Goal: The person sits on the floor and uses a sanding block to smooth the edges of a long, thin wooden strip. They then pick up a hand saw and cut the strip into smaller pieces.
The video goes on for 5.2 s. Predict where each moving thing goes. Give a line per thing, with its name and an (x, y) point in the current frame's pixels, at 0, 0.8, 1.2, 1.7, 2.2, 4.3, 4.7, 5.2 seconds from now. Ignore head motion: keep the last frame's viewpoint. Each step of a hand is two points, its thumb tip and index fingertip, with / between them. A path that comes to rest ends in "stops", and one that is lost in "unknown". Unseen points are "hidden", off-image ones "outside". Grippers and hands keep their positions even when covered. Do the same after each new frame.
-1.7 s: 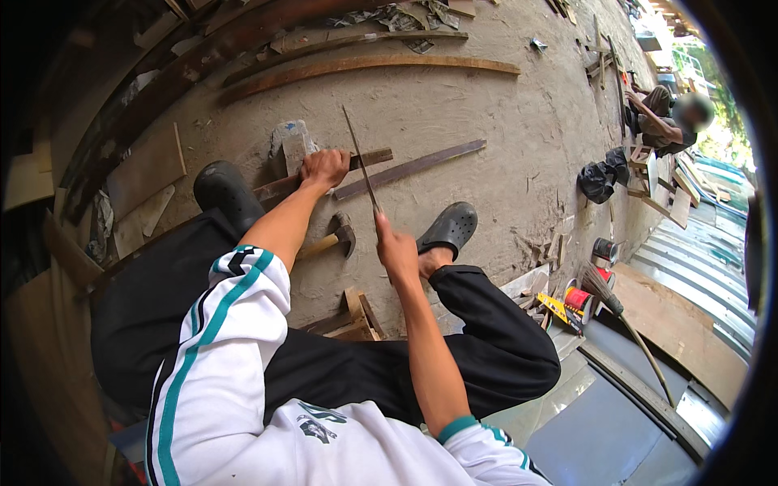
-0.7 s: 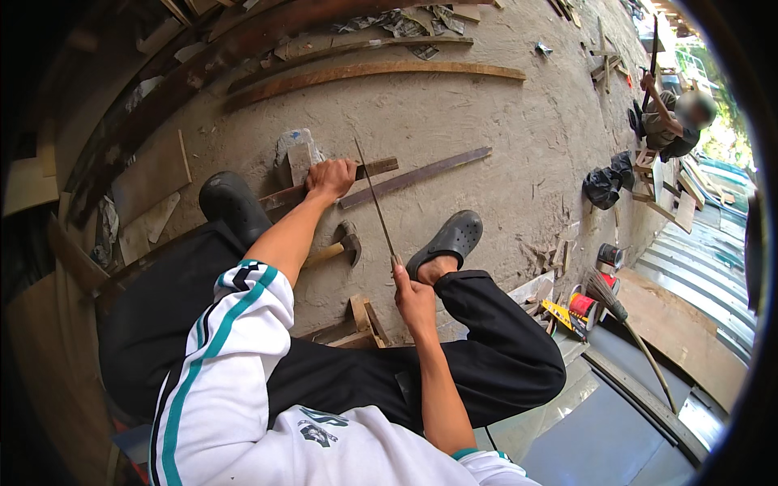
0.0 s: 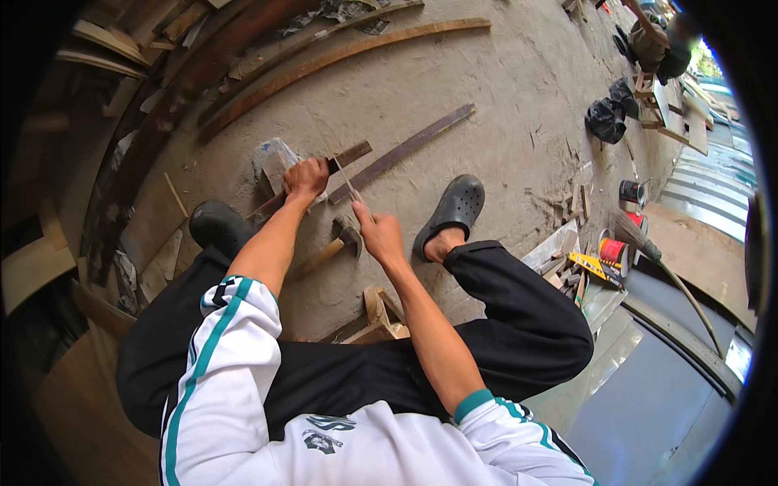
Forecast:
hand saw with wooden handle: (350, 190) (348, 180) (346, 167) (342, 167) (345, 158) (365, 208) (361, 204) (359, 205)
left hand: (321, 158)/(315, 171) (321, 157)/(315, 172) (323, 156)/(319, 170) (322, 158)/(316, 169) (311, 213)/(303, 208) (335, 179)/(324, 172) stops
right hand: (357, 204)/(370, 231) (360, 201)/(370, 231) (362, 195)/(372, 224) (353, 187)/(363, 217) (357, 170)/(362, 197) (379, 276)/(387, 266) (370, 259)/(382, 257) (362, 258)/(383, 262)

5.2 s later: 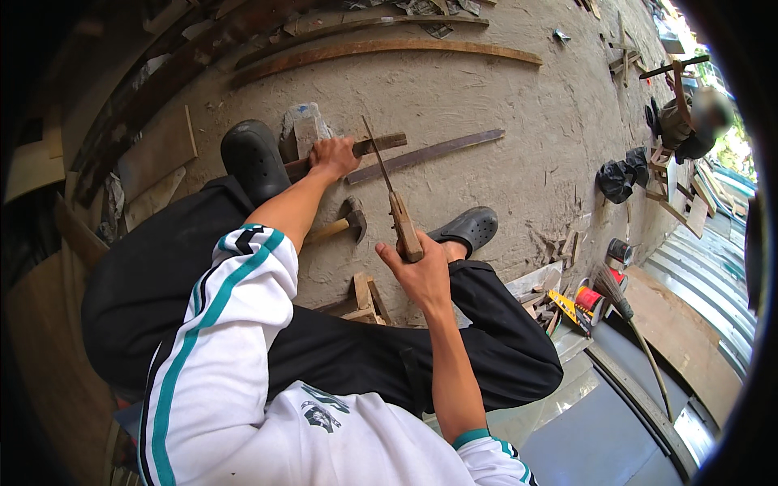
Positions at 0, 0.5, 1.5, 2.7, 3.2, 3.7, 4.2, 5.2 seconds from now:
hand saw with wooden handle: (391, 192) (393, 192) (385, 179) (381, 167) (379, 166) (385, 182) (391, 196) (392, 200)
right hand: (382, 243)/(398, 252) (393, 252)/(405, 253) (386, 243)/(397, 243) (382, 233)/(391, 232) (374, 222)/(385, 222) (382, 248)/(391, 245) (382, 250)/(391, 251) (401, 244)/(399, 252)

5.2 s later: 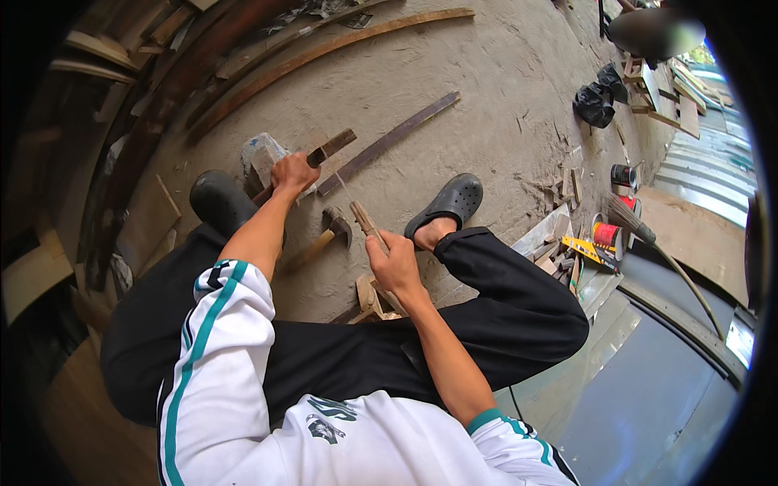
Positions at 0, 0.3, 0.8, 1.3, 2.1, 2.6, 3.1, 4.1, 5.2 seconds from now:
hand saw with wooden handle: (350, 199) (346, 197) (358, 195) (346, 185) (341, 176) (347, 187) (353, 196) (335, 164) (359, 196)
right hand: (371, 239)/(375, 246) (366, 244)/(371, 251) (386, 229)/(391, 249) (376, 222)/(379, 237) (368, 217)/(373, 228) (370, 227)/(377, 242) (388, 237)/(383, 251) (355, 189)/(366, 219) (380, 223)/(386, 249)

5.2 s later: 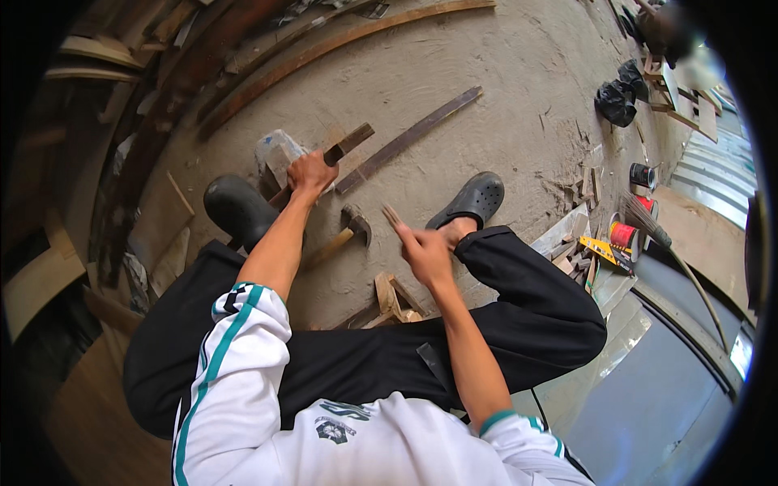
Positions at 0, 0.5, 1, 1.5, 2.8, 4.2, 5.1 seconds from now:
hand saw with wooden handle: (378, 198) (356, 172) (355, 166) (361, 181) (361, 189) (368, 193) (354, 180)
right hand: (400, 227)/(405, 252) (379, 201)/(386, 227) (382, 199)/(391, 227) (391, 215)/(400, 241) (381, 218)/(390, 236) (390, 228)/(400, 250) (380, 217)/(384, 231)

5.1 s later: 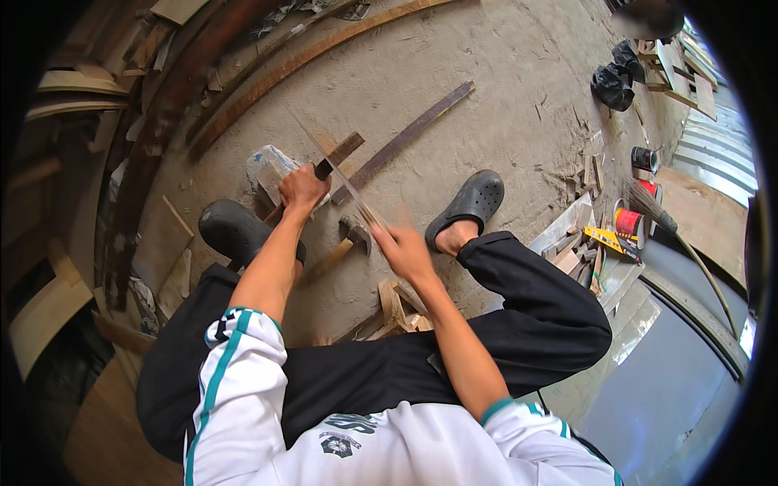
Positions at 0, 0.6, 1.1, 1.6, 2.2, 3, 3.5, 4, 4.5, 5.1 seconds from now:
hand saw with wooden handle: (351, 191) (376, 208) (359, 201) (349, 184) (342, 185) (346, 193) (352, 199) (373, 214) (372, 207) (350, 171)
right hand: (380, 228)/(386, 241) (410, 255)/(418, 270) (376, 265)/(387, 246) (377, 235)/(394, 236) (358, 244)/(372, 226) (359, 216)/(387, 237) (375, 216)/(375, 241) (394, 231)/(399, 263) (396, 225)/(413, 266) (378, 202)/(401, 237)

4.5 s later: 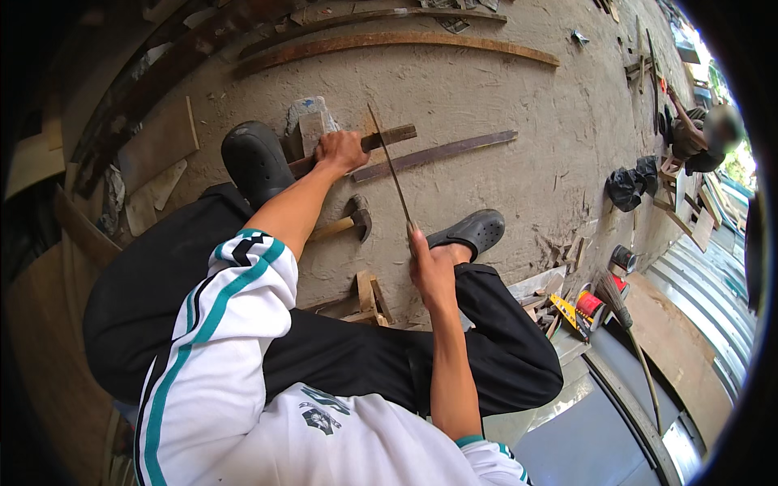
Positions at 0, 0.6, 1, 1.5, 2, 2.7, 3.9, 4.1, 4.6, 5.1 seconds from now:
hand saw with wooden handle: (401, 198) (393, 157) (402, 177) (396, 179) (394, 189) (395, 176) (395, 191) (404, 190) (398, 182) (391, 161)
left hand: (367, 154)/(354, 145) (371, 156)/(357, 149) (365, 152)/(355, 144) (366, 153)/(352, 145) (358, 154)/(350, 145) (356, 177)/(354, 129) (351, 179)/(349, 130) (356, 179)/(355, 131) stops
right hand: (417, 223)/(413, 265) (406, 196)/(410, 236) (411, 211)/(412, 248) (407, 205)/(408, 243) (403, 218)/(404, 254) (403, 205)/(402, 237) (406, 223)/(407, 259) (418, 223)/(413, 258) (406, 204)/(408, 240) (397, 183)/(398, 219)

